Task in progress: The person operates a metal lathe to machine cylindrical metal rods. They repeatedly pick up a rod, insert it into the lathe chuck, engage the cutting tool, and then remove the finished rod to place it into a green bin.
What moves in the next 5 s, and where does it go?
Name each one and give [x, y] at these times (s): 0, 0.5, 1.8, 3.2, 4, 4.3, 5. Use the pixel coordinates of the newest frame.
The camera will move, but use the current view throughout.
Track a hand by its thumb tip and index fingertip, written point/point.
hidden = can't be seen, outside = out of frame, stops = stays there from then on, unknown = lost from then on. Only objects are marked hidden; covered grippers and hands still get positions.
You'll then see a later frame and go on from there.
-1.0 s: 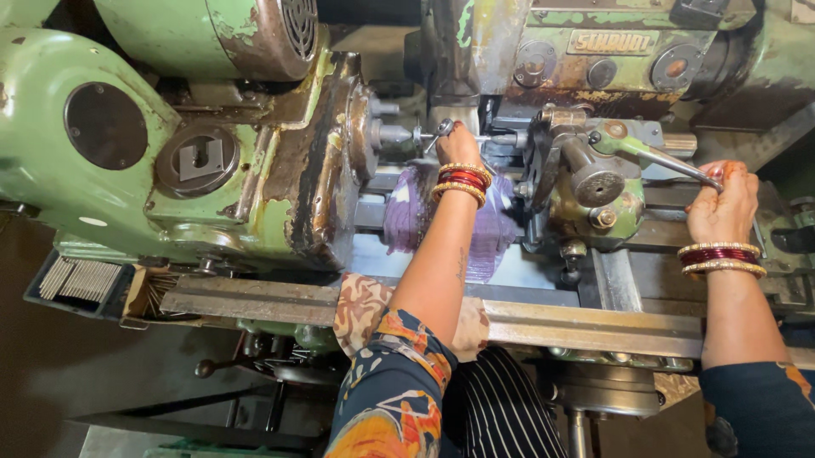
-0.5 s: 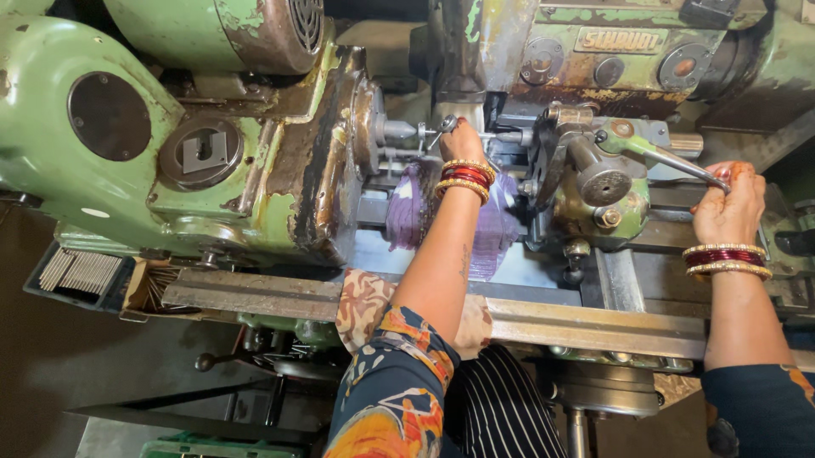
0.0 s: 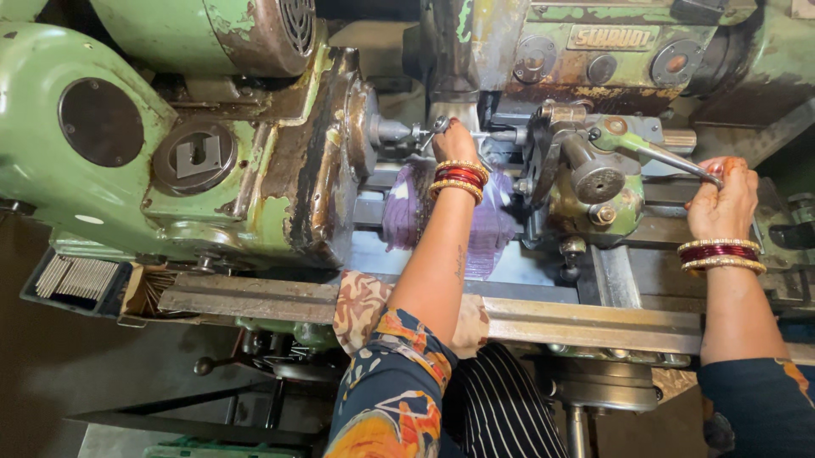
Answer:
steel rod with clamp collar: [461, 134] [459, 133] [448, 159] [448, 157] [394, 200] [187, 425] [243, 454]
left hand: [451, 117]/[458, 127] [454, 114]/[461, 126] [426, 117]/[434, 128] [419, 120]/[422, 114] [406, 203]/[393, 191] [176, 392]/[180, 385] [221, 431]/[239, 415]
right hand: [719, 174]/[710, 179] [723, 179]/[714, 179] [723, 175]/[724, 177] [708, 189]/[703, 168] [771, 338]/[799, 340] [629, 284]/[667, 270] [271, 245]/[265, 234]

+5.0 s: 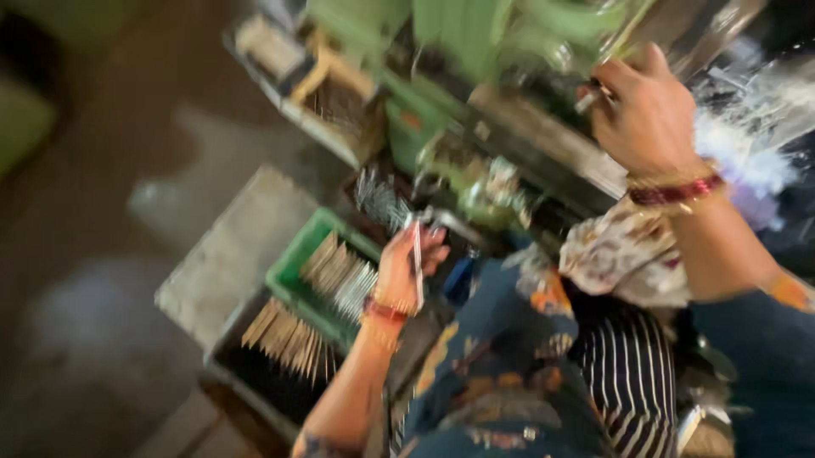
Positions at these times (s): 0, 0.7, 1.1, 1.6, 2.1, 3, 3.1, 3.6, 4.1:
steel rod with clamp collar: [418, 261] [504, 286] [504, 280] [501, 281] [529, 307] [514, 304] [527, 312] [532, 328] [506, 300]
small flat metal gauge: [590, 98] [520, 280] [528, 319] [525, 318] [547, 343] [548, 307] [543, 311] [549, 321] [550, 321]
left hand: [412, 233]/[426, 231] [484, 250]/[502, 257] [490, 250]/[513, 254] [496, 250]/[520, 250] [524, 269]/[551, 275] [507, 266]/[526, 278] [517, 271]/[540, 279] [526, 288]/[542, 308] [502, 267]/[519, 273]
right hand: [597, 100]/[599, 86] [548, 291]/[533, 276] [560, 331]/[543, 313] [544, 325]/[526, 313] [548, 338]/[544, 337] [556, 314]/[550, 306] [550, 312]/[546, 305] [576, 341]/[553, 318] [567, 328]/[556, 321]

